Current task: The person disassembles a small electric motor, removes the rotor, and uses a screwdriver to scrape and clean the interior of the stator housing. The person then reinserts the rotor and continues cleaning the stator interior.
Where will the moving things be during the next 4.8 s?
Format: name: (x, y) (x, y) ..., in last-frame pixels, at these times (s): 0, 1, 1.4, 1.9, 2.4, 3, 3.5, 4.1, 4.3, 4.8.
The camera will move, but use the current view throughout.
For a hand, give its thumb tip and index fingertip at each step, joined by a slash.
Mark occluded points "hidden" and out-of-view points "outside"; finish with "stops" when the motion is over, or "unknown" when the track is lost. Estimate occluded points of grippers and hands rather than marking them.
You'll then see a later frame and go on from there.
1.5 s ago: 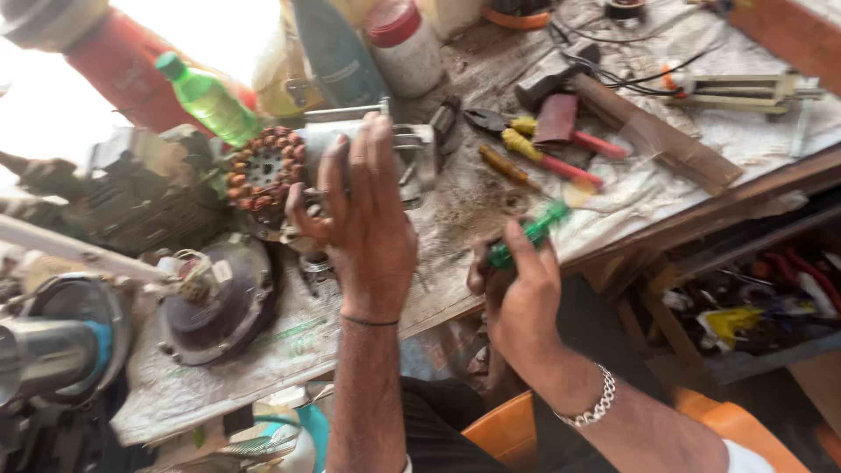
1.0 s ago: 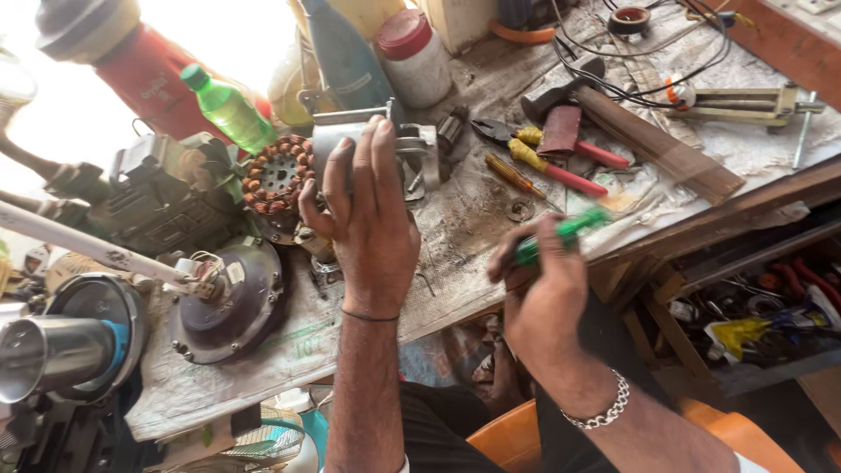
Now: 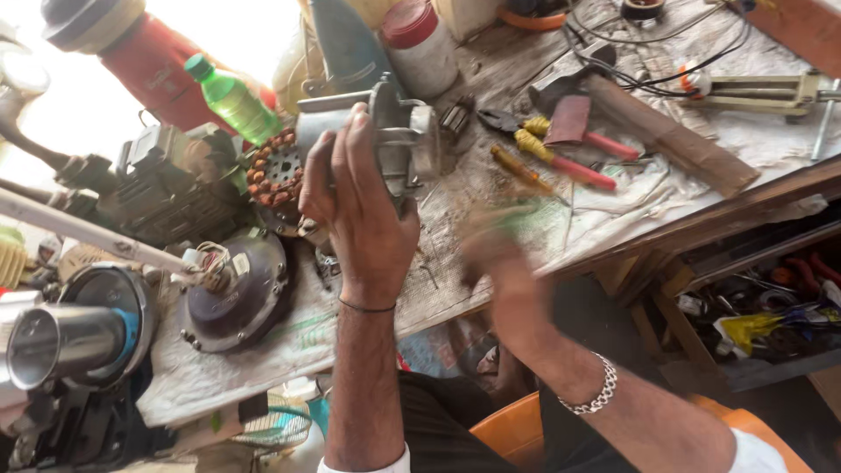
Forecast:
grey metal motor housing: (367, 141) (279, 130) (324, 136) (349, 133) (353, 141) (355, 142) (356, 147) (368, 140) (372, 143) (365, 139)
green-handled screwdriver: (523, 214) (444, 213) (452, 231) (474, 232) (539, 229) (471, 235) (564, 242) (484, 242) (538, 253) (685, 229)
left hand: (389, 194)/(360, 130) (302, 165)/(296, 136) (342, 174)/(355, 151) (373, 178)/(398, 159) (383, 174)/(406, 157) (380, 173)/(410, 162) (380, 181)/(409, 165) (386, 183)/(417, 160) (389, 188)/(408, 165) (386, 176)/(396, 148)
right hand: (478, 246)/(471, 244) (441, 255)/(436, 246) (456, 271)/(453, 279) (464, 277)/(456, 263) (482, 264)/(472, 259) (464, 278)/(462, 273) (485, 284)/(482, 261) (475, 279)/(481, 290) (506, 276)/(506, 277) (513, 256)/(512, 273)

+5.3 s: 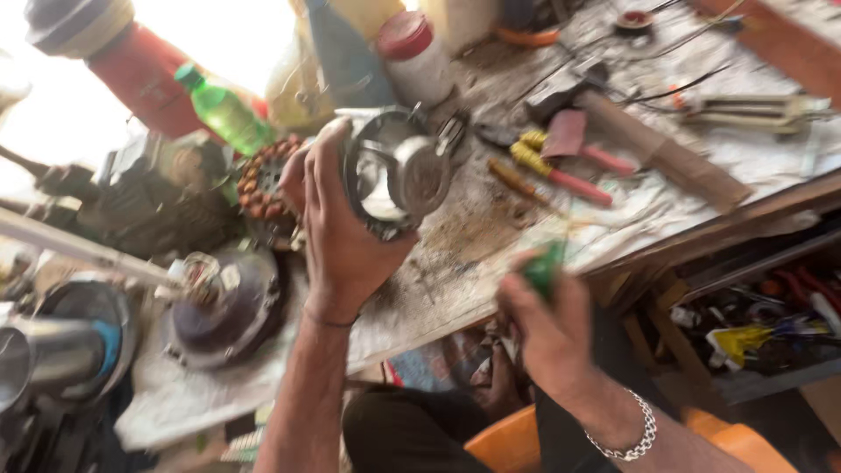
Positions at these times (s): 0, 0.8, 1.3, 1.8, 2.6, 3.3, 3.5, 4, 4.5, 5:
grey metal motor housing: (394, 173) (397, 191) (420, 214) (437, 235) (440, 230) (442, 230) (438, 232) (439, 230) (435, 230) (439, 237)
green-handled screwdriver: (552, 252) (509, 268) (569, 129) (525, 149) (509, 150) (444, 170) (444, 170) (444, 170) (460, 163) (473, 165)
left hand: (412, 216)/(345, 124) (428, 240)/(341, 152) (446, 259)/(358, 174) (472, 277)/(394, 201) (469, 274)/(390, 204) (471, 272)/(402, 204) (470, 273)/(398, 204) (469, 271)/(400, 204) (470, 273)/(396, 205) (473, 289)/(395, 214)
right hand: (500, 268)/(503, 274) (491, 292)/(491, 291) (564, 190)/(575, 212) (598, 144)/(556, 213) (531, 176)/(545, 154) (444, 275)/(430, 222) (434, 276)/(429, 214) (495, 179)/(520, 155) (513, 182)/(523, 160) (534, 142)/(551, 117)

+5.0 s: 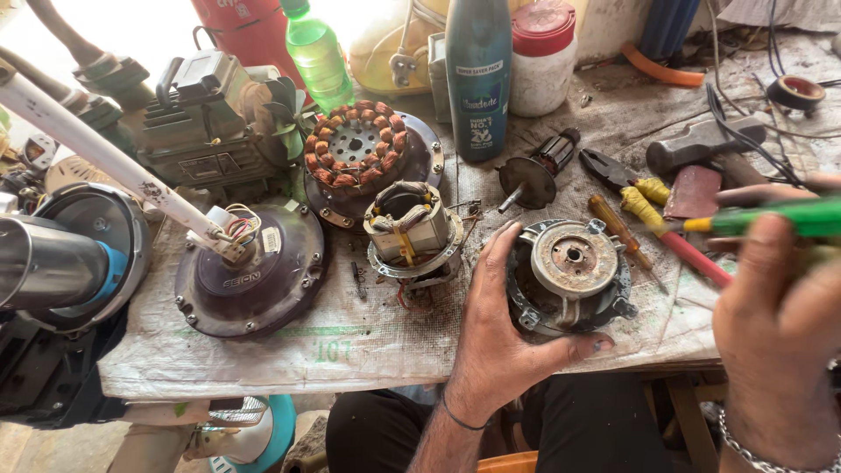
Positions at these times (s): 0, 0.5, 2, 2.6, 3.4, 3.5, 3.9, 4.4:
grey metal motor housing: (568, 272) (566, 270) (553, 264) (545, 265) (551, 268) stops
green-handled screwdriver: (729, 223) (772, 180) (594, 341) (587, 309) (612, 165) (606, 162) (619, 160) (669, 176)
left hand: (599, 348)/(513, 226) (596, 337)/(532, 225) (590, 323)/(516, 223) (590, 320)/(515, 222) (597, 321)/(518, 223) stops
right hand: (745, 205)/(772, 183) (686, 209)/(699, 203) (565, 282)/(574, 273) (561, 271)/(567, 258) (566, 220)/(565, 211) (567, 225)/(568, 209) (593, 219)/(578, 210) (595, 223)/(598, 205)

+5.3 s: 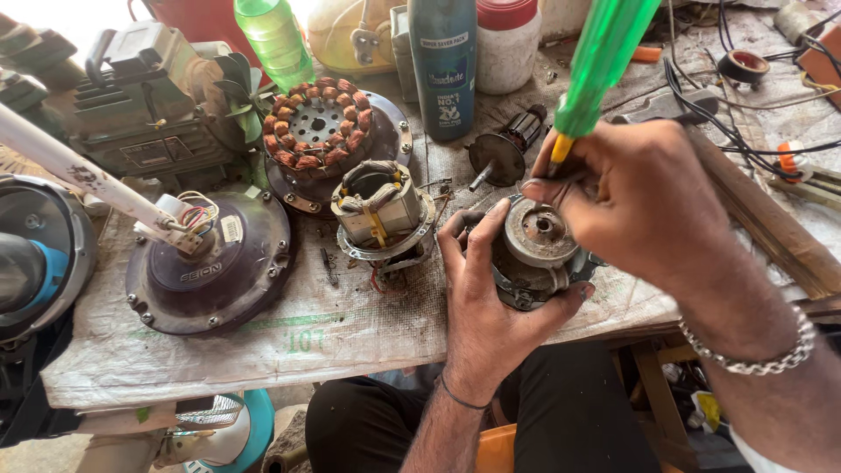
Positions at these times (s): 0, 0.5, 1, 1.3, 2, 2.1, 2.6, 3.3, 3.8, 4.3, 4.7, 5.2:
green-handled screwdriver: (574, 118) (575, 120) (597, 148) (629, 133) (704, 173) (682, 174) (712, 253) (704, 280) (723, 211) (752, 162) (710, 153) (715, 258)
left hand: (584, 293)/(501, 203) (586, 296)/(504, 204) (591, 295)/(508, 201) (586, 295)/(508, 204) (584, 294)/(513, 200) (584, 292)/(509, 199) (580, 294)/(510, 200) (577, 294)/(514, 199) (585, 297)/(512, 201) (581, 294)/(508, 198) (574, 298)/(508, 193) (613, 268)/(504, 192)
right hand: (551, 182)/(555, 172) (555, 182)/(556, 174) (529, 191)/(538, 191) (576, 200)/(589, 192) (594, 220)/(598, 207) (587, 219)/(590, 202) (581, 233)/(591, 223) (582, 229)/(596, 227) (582, 217)/(594, 214) (628, 183)/(635, 181) (673, 148)/(703, 131) (717, 254)/(768, 245)

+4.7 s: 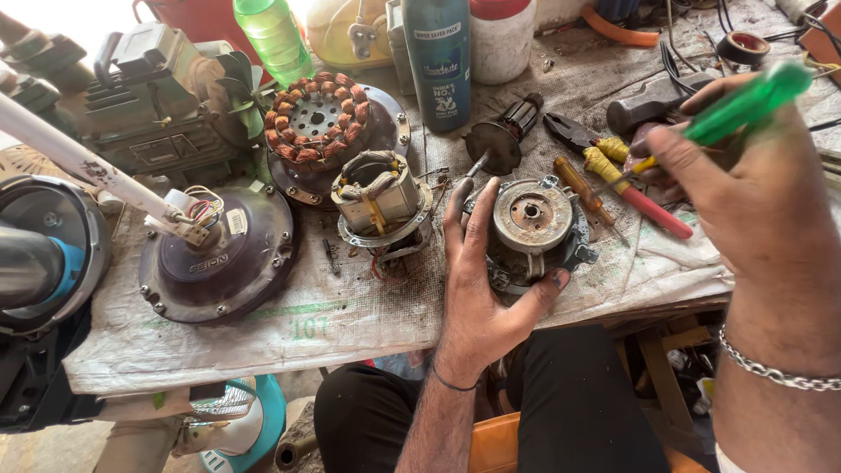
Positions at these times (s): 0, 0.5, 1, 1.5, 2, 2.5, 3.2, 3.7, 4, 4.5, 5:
green-handled screwdriver: (690, 135) (681, 231) (668, 287) (648, 280) (638, 278) (643, 269) (641, 267) (667, 275) (696, 299) (652, 276) (675, 272)
left hand: (560, 280)/(493, 181) (596, 250)/(489, 179) (614, 217)/(523, 180) (597, 211)/(522, 184) (599, 210)/(517, 189) (606, 213)/(517, 189) (606, 213)/(518, 189) (608, 218)/(519, 192) (607, 219)/(519, 199) (599, 209)/(520, 192) (588, 227)/(533, 185)
right hand: (653, 132)/(682, 115) (683, 228)/(728, 216) (691, 303)/(745, 320) (676, 322)/(756, 320) (801, 390)/(744, 343) (662, 354)/(742, 339) (653, 361)/(735, 362) (760, 394)/(771, 378) (733, 468)/(747, 424) (793, 429)/(774, 398) (749, 363)/(793, 357)

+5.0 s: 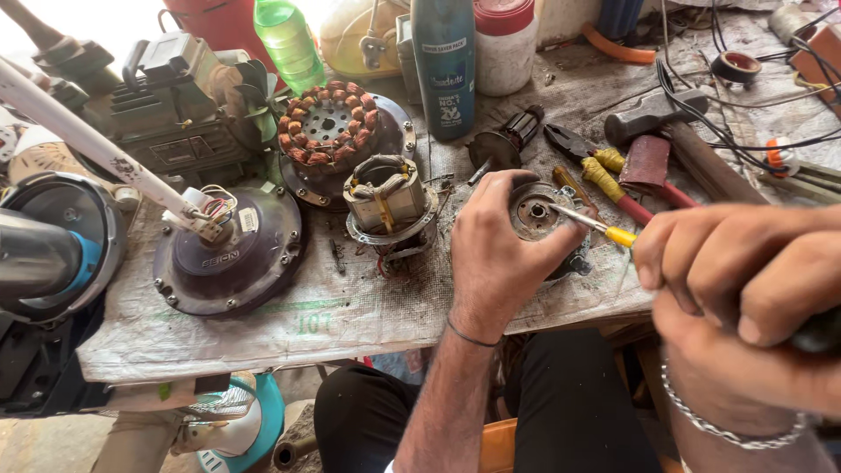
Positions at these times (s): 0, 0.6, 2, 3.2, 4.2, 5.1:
green-handled screwdriver: (653, 252) (657, 276) (609, 239) (700, 300) (694, 287) (615, 245)
left hand: (582, 221)/(532, 181) (578, 197)/(519, 189) (564, 200)/(516, 184) (577, 198)/(514, 187) (569, 202)/(514, 195) (579, 197)/(520, 190)
right hand: (713, 328)/(756, 328) (697, 362)/(719, 359) (705, 302)/(709, 323) (728, 351)/(733, 346) (767, 374)/(745, 349) (720, 359)/(741, 350)

